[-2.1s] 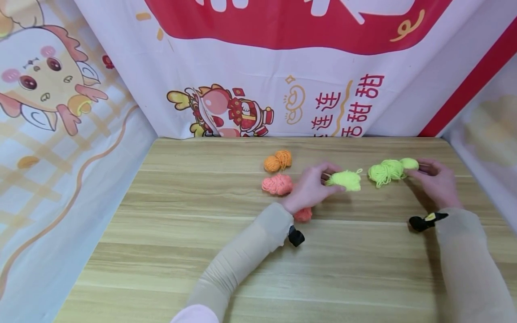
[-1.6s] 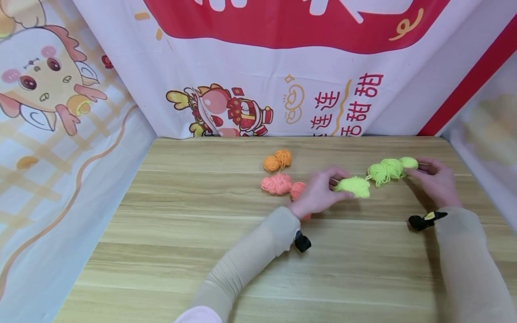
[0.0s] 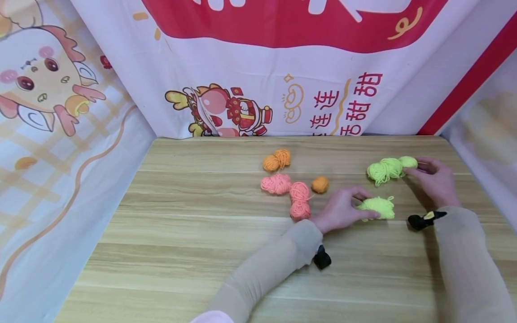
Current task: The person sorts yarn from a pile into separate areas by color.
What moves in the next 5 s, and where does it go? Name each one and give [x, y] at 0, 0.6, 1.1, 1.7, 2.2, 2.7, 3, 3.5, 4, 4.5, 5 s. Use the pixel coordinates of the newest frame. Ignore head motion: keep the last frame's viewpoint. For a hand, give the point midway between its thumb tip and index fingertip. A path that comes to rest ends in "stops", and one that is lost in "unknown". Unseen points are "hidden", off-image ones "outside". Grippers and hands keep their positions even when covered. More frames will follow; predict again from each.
light green yarn bundle: [377, 207] [380, 202] [384, 193] [387, 190] [390, 190] [398, 188] stops
left hand: [372, 207] [375, 201] [378, 191] [381, 189] [377, 193] [388, 193] [389, 191] [374, 177] [356, 158] [335, 142] [318, 137]

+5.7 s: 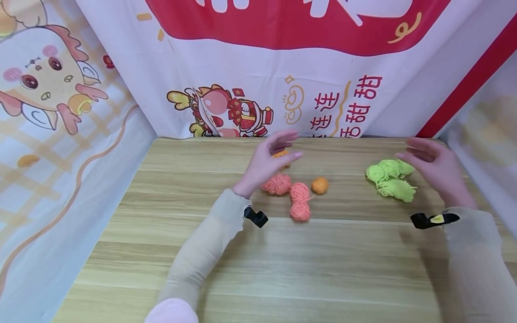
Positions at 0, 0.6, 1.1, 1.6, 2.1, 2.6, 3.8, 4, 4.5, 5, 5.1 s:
small pink yarn bundle: [278, 185] [278, 185] [278, 185] [278, 185] [278, 185] [278, 185] [277, 184] [275, 183] [270, 177] [261, 170] [259, 169]
left hand: [294, 143] [278, 151] [270, 157] [265, 164] [267, 171] [273, 177] [274, 182] [273, 182] [267, 175] [257, 168] [256, 168]
right hand: [399, 148] [375, 149] [354, 154] [337, 164] [317, 182] [305, 196] [293, 198] stops

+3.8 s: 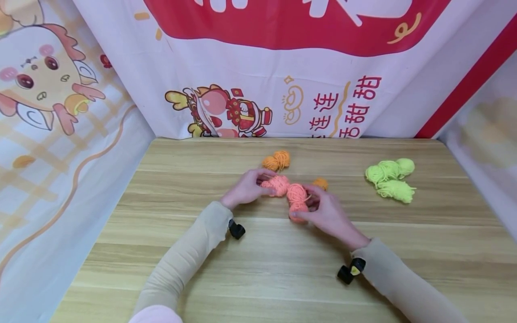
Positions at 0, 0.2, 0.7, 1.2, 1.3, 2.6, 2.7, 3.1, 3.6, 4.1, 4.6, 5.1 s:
small pink yarn bundle: [275, 186] [275, 185] [270, 179] [261, 172] [259, 171] [214, 156] [211, 155] [199, 154] [184, 153] [175, 154] [166, 160] [164, 163]
left hand: [273, 183] [272, 182] [266, 176] [256, 169] [254, 169] [208, 155] [206, 154] [194, 153] [179, 152] [169, 154] [159, 160] [158, 162]

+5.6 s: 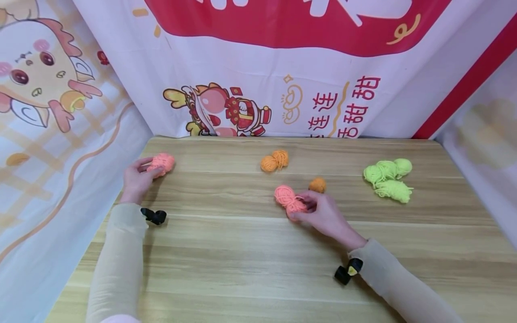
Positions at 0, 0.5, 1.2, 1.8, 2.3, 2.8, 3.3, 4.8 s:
two-lobed pink yarn bundle: [290, 202] [290, 202] [290, 202] [283, 200] [275, 194] [265, 188] [252, 184] [227, 171]
right hand: [288, 206] [288, 206] [287, 205] [283, 202] [275, 196] [264, 189] [251, 186] [226, 171]

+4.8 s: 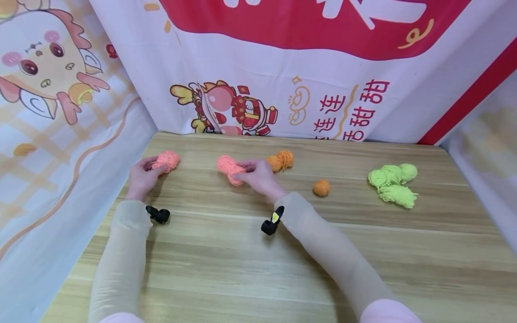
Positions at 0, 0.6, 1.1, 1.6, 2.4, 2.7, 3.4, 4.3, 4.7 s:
two-lobed pink yarn bundle: [232, 170] [217, 162] [205, 172] [194, 177] [181, 177] [184, 177] stops
left hand: [159, 161] [159, 160] [159, 160] [159, 161] [159, 160] [155, 157] [159, 144] [183, 138] [195, 140]
right hand: [231, 170] [217, 163] [206, 174] [198, 177] [182, 181] [184, 179] [190, 167] [210, 157] [225, 157]

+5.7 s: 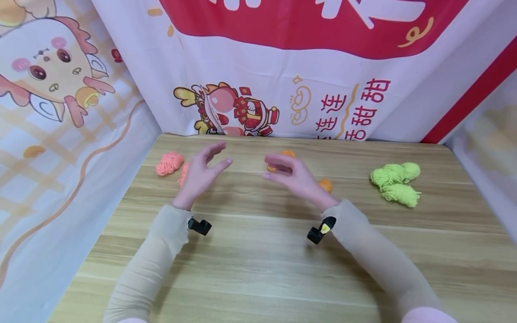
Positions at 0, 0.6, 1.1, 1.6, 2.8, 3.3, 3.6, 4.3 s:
left hand: [224, 150] [240, 160] [252, 166] [265, 164] [277, 152] [282, 147] [281, 148] [280, 155]
right hand: [262, 165] [280, 171] [299, 176] [314, 176] [324, 175] stops

